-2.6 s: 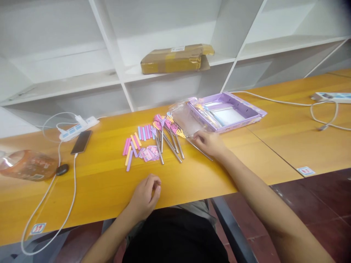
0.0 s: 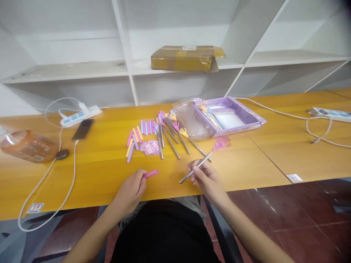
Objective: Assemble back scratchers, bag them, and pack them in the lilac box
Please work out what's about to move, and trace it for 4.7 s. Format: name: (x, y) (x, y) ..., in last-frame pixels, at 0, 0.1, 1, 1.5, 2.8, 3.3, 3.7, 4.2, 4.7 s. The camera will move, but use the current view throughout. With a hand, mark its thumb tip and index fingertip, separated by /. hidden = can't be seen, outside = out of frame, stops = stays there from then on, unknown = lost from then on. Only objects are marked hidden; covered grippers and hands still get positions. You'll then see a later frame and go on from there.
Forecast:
pink-claw telescopic back scratcher: (204, 160) (207, 173) (194, 170) (193, 173) (182, 175) (176, 170) (173, 173) (169, 178) (168, 179)
pink handle sleeve: (149, 174) (154, 176) (156, 177) (155, 178) (148, 177) (144, 175) (142, 176) (144, 177) (145, 179)
left hand: (146, 177)/(149, 181) (149, 178)/(152, 182) (147, 181)/(154, 180) (147, 181)/(155, 178) (144, 181)/(150, 179) (142, 177)/(142, 174) (142, 178)/(140, 175) (144, 180)/(142, 179) (146, 182)/(143, 182)
right hand: (194, 166)/(192, 168) (194, 168)/(190, 176) (198, 165)/(192, 170) (195, 167)/(189, 172) (182, 171)/(169, 176) (203, 160)/(193, 166) (198, 163)/(190, 170) (193, 171)/(182, 177) (191, 173)/(179, 178)

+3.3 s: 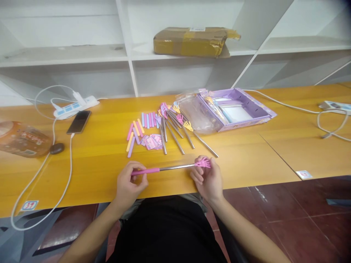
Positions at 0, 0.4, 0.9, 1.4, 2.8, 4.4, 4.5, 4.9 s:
pink-claw telescopic back scratcher: (181, 167) (177, 170) (173, 175) (172, 177) (176, 182) (181, 185) (183, 185) (180, 190)
pink handle sleeve: (146, 172) (143, 173) (146, 175) (147, 177) (150, 188) (101, 190) (110, 189) (156, 192)
left hand: (143, 174)/(143, 170) (143, 175)/(141, 171) (145, 177)/(144, 176) (147, 179)/(144, 180) (149, 185)/(138, 197) (97, 179)/(86, 196) (106, 179)/(94, 197) (147, 179)/(138, 196)
right hand: (211, 155)/(199, 162) (205, 159)/(196, 167) (200, 168)/(188, 174) (198, 170)/(185, 175) (194, 170)/(183, 180) unknown

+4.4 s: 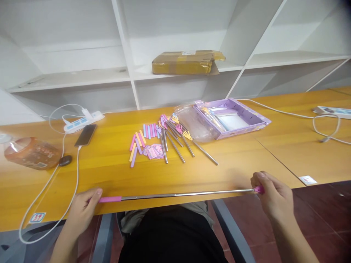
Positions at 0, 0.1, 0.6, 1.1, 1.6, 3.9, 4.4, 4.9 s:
pink-claw telescopic back scratcher: (184, 194) (185, 193) (182, 198) (177, 196) (179, 192) (168, 199) (166, 195) (167, 195)
pink handle sleeve: (107, 199) (115, 198) (159, 201) (158, 197) (162, 197) (161, 199) (157, 196) (159, 196)
left hand: (104, 188)/(93, 205) (112, 188)/(101, 206) (150, 187)/(142, 205) (149, 185)/(143, 202) (163, 196)/(161, 200) (154, 197)/(158, 201) (154, 194)/(154, 199) (155, 193)/(154, 199)

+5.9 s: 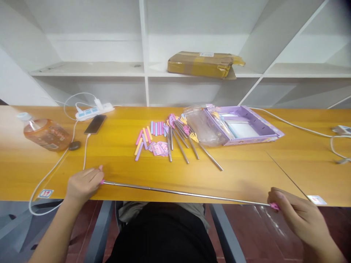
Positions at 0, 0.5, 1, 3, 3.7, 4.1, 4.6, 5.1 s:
pink-claw telescopic back scratcher: (184, 194) (178, 189) (173, 192) hidden (165, 160) (164, 161) (178, 169) (167, 161)
pink handle sleeve: (101, 182) (106, 180) (110, 188) hidden hidden hidden (163, 184) (159, 176)
clear plastic bag: hidden hidden hidden (156, 129) (204, 125) (211, 127) (140, 142) (149, 166)
left hand: (102, 169)/(98, 181) (109, 169)/(103, 180) (109, 181)/(110, 186) unknown

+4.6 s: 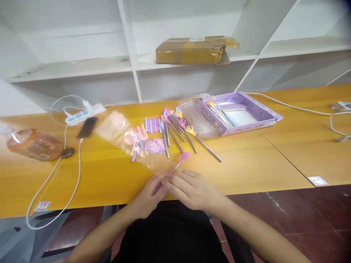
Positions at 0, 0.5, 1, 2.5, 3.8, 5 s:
pink-claw telescopic back scratcher: (175, 167) (163, 159) (183, 163) (174, 174) (161, 176) (147, 169)
pink handle sleeve: (161, 185) (156, 176) (176, 174) hidden (175, 181) (161, 181)
clear plastic bag: (132, 144) (145, 167) (150, 162) (130, 159) (122, 150) (138, 159)
left hand: (171, 185)/(175, 182) (164, 174)/(166, 178) (173, 186)/(172, 190) (148, 165)/(148, 167) (149, 169)/(148, 171) (161, 174)/(160, 179)
right hand: (173, 186)/(163, 184) (188, 179)/(181, 179) (184, 161)/(182, 169) (178, 178)/(177, 178) (174, 180)/(178, 189) (171, 191)/(175, 188)

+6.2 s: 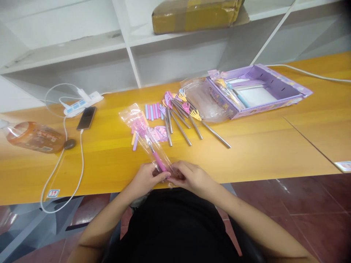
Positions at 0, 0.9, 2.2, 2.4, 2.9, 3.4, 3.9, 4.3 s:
pink-claw telescopic back scratcher: (153, 150) (156, 152) (170, 152) (171, 150) stops
pink handle sleeve: (161, 163) (162, 164) (169, 164) (170, 162) stops
clear plastic bag: (148, 142) (150, 143) (169, 145) (170, 145) (171, 143) (171, 143) (167, 145) (169, 145)
left hand: (170, 173)/(166, 176) (170, 173)/(167, 179) (170, 171)/(167, 179) (171, 170)/(168, 179) (169, 169)/(167, 175) (170, 169)/(167, 174) (170, 168)/(165, 168) (169, 169)/(164, 151)
right hand: (170, 179)/(171, 173) (175, 178)/(173, 178) (175, 172)/(179, 176) (175, 171)/(179, 176) (174, 165)/(175, 168) (170, 171)/(176, 169) stops

